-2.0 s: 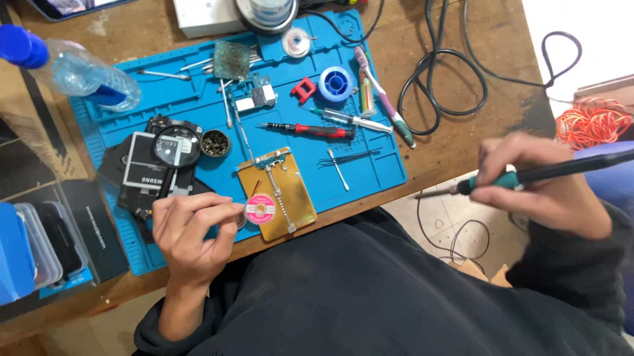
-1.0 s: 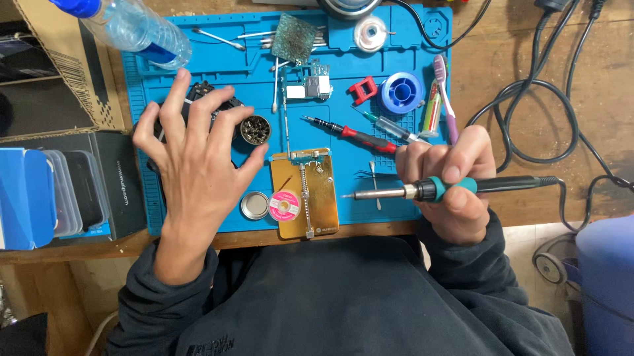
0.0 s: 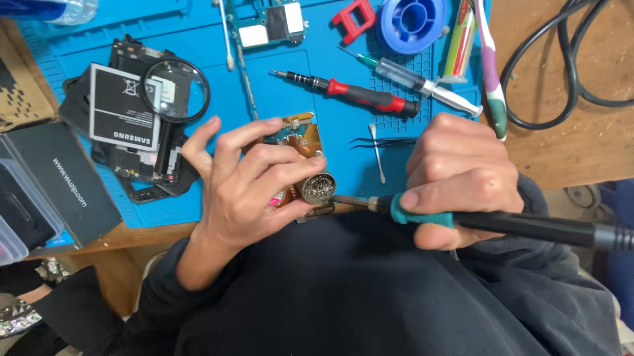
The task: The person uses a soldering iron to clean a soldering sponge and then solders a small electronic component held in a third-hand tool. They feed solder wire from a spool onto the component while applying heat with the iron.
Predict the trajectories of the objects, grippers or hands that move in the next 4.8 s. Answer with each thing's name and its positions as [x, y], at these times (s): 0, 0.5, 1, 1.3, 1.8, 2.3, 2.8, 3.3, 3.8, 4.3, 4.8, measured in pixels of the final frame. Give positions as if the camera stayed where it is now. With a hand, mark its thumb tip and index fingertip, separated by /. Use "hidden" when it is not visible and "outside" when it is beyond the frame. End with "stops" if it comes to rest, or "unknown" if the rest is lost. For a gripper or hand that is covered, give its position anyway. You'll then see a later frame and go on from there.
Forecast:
black soldering iron with teal grip: [475, 220] [460, 227] [440, 241] [451, 237] [434, 241] [396, 281] [404, 264] [440, 223] [457, 190] [433, 232] [420, 239]
left hand: [325, 178]/[318, 164] [322, 185]/[311, 173] [318, 210]/[313, 170] [329, 203]/[316, 166] [321, 182]/[316, 165] [311, 185]/[318, 167] [309, 186]/[316, 168] [319, 187]/[312, 163] [322, 190]/[309, 164] [318, 187]/[314, 164] [315, 184]/[311, 167]
right hand: [427, 239]/[412, 198] [409, 245]/[389, 202] [378, 246]/[371, 208] [382, 244]/[375, 206] [359, 244]/[370, 213] [334, 261]/[341, 231] [333, 243]/[336, 230] [380, 229]/[381, 202] [412, 200]/[415, 171] [363, 230]/[368, 203] [336, 242]/[391, 205]

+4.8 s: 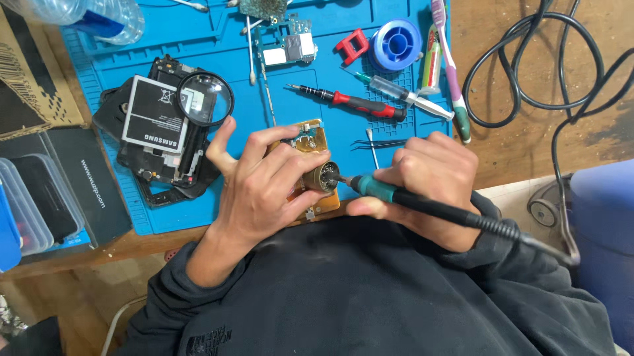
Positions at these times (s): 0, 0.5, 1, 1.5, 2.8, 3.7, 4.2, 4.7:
black soldering iron with teal grip: [421, 204] [405, 219] [401, 231] [406, 235] [432, 201] [474, 187] [446, 194] [456, 204]
right hand: [352, 213]/[394, 182] [335, 210]/[349, 187] [347, 221]/[353, 204] [355, 222]/[362, 210] [380, 203]/[383, 187] [438, 199]/[446, 177] [391, 200]/[396, 179] [396, 205]/[398, 187]

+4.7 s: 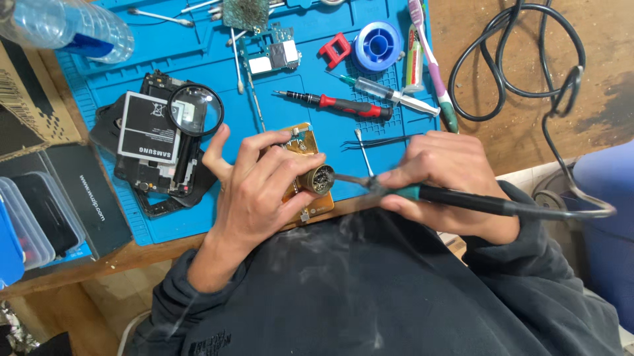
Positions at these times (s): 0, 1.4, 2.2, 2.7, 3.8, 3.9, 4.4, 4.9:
black soldering iron with teal grip: [441, 196] [418, 177] [432, 191] [411, 192] [418, 189] [413, 183] [440, 193] [431, 197]
left hand: [313, 176]/[319, 160] [330, 184]/[319, 158] [328, 182]/[327, 160] [320, 182]/[328, 159] [333, 182]/[328, 159] [328, 185]/[327, 159] [329, 181]/[328, 161] [314, 176]/[327, 162]
right hand: [383, 200]/[385, 183] [351, 193]/[368, 165] [374, 199]/[367, 175] [348, 195]/[354, 173] [346, 196]/[371, 175] [335, 191]/[378, 167] [377, 205]/[365, 187] [366, 208]/[377, 188]

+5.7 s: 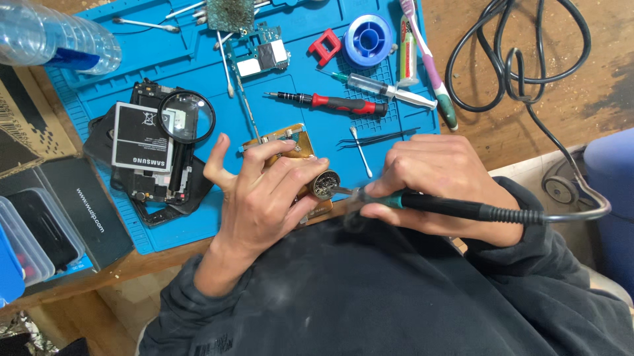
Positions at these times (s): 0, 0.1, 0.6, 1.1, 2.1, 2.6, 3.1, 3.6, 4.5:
black soldering iron with teal grip: [431, 204] [427, 210] [435, 199] [431, 196] [428, 212] [445, 201] [443, 194] [450, 194] [437, 187]
left hand: [311, 178]/[322, 166] [308, 177]/[323, 165] [321, 179]/[323, 167] [324, 185]/[321, 168] [332, 187]/[323, 166] [334, 194]/[326, 166] stops
right hand: [363, 214]/[377, 198] [358, 215]/[373, 199] [367, 204]/[385, 189] [369, 210]/[375, 188] [359, 212]/[376, 196] [377, 202]/[385, 187] [382, 212]/[381, 195] [381, 205]/[388, 187] [372, 207]/[378, 188]

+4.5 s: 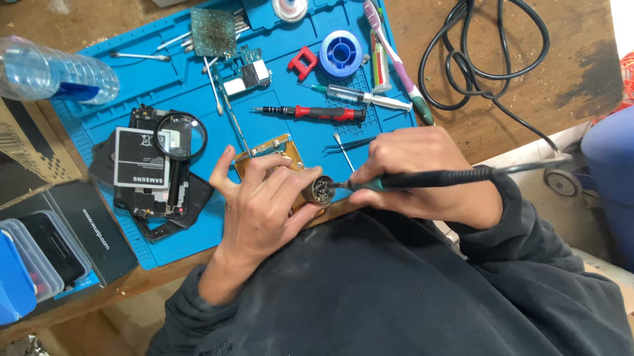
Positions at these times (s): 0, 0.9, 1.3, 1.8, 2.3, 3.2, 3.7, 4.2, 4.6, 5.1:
black soldering iron with teal grip: [411, 180] [398, 200] [399, 199] [400, 173] [383, 168] [401, 170] [376, 166] [386, 224] [399, 165] [454, 148]
right hand: [353, 204]/[359, 186] [335, 210]/[353, 190] [344, 209]/[340, 195] [335, 195]/[341, 179] [327, 198]/[329, 172] [348, 197]/[347, 175] [326, 197]/[324, 177] [330, 225]/[343, 211] [341, 196]/[344, 169] [407, 168]/[406, 145]

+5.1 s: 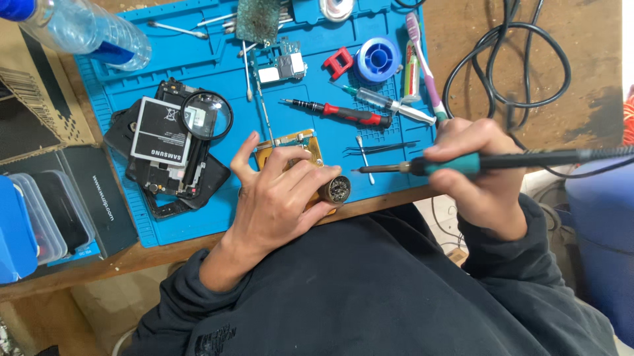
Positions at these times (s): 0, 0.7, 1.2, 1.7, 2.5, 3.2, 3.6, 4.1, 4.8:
black soldering iron with teal grip: [485, 162] [467, 152] [458, 178] [433, 211] [446, 202] [461, 196] [458, 194] [427, 195] [451, 199]
small round tin of brass tip-cleaning wool: [337, 189] [323, 199] [323, 197] [327, 190] [328, 187] [325, 188] [325, 188] [329, 190] [324, 210]
left hand: [334, 196]/[332, 173] [341, 214]/[319, 174] [335, 208]/[322, 173] [343, 205]/[326, 165] [337, 200]/[325, 160] [335, 196]/[321, 162] [340, 199]/[323, 163] [334, 189]/[327, 164] [317, 229]/[339, 184]
right hand: [437, 176]/[437, 153] [446, 166]/[432, 153] [399, 200]/[399, 176] [369, 223]/[368, 202] [374, 219]/[373, 195] [393, 217]/[393, 183] [388, 203]/[390, 176] [356, 201]/[374, 178] [406, 212]/[389, 217]

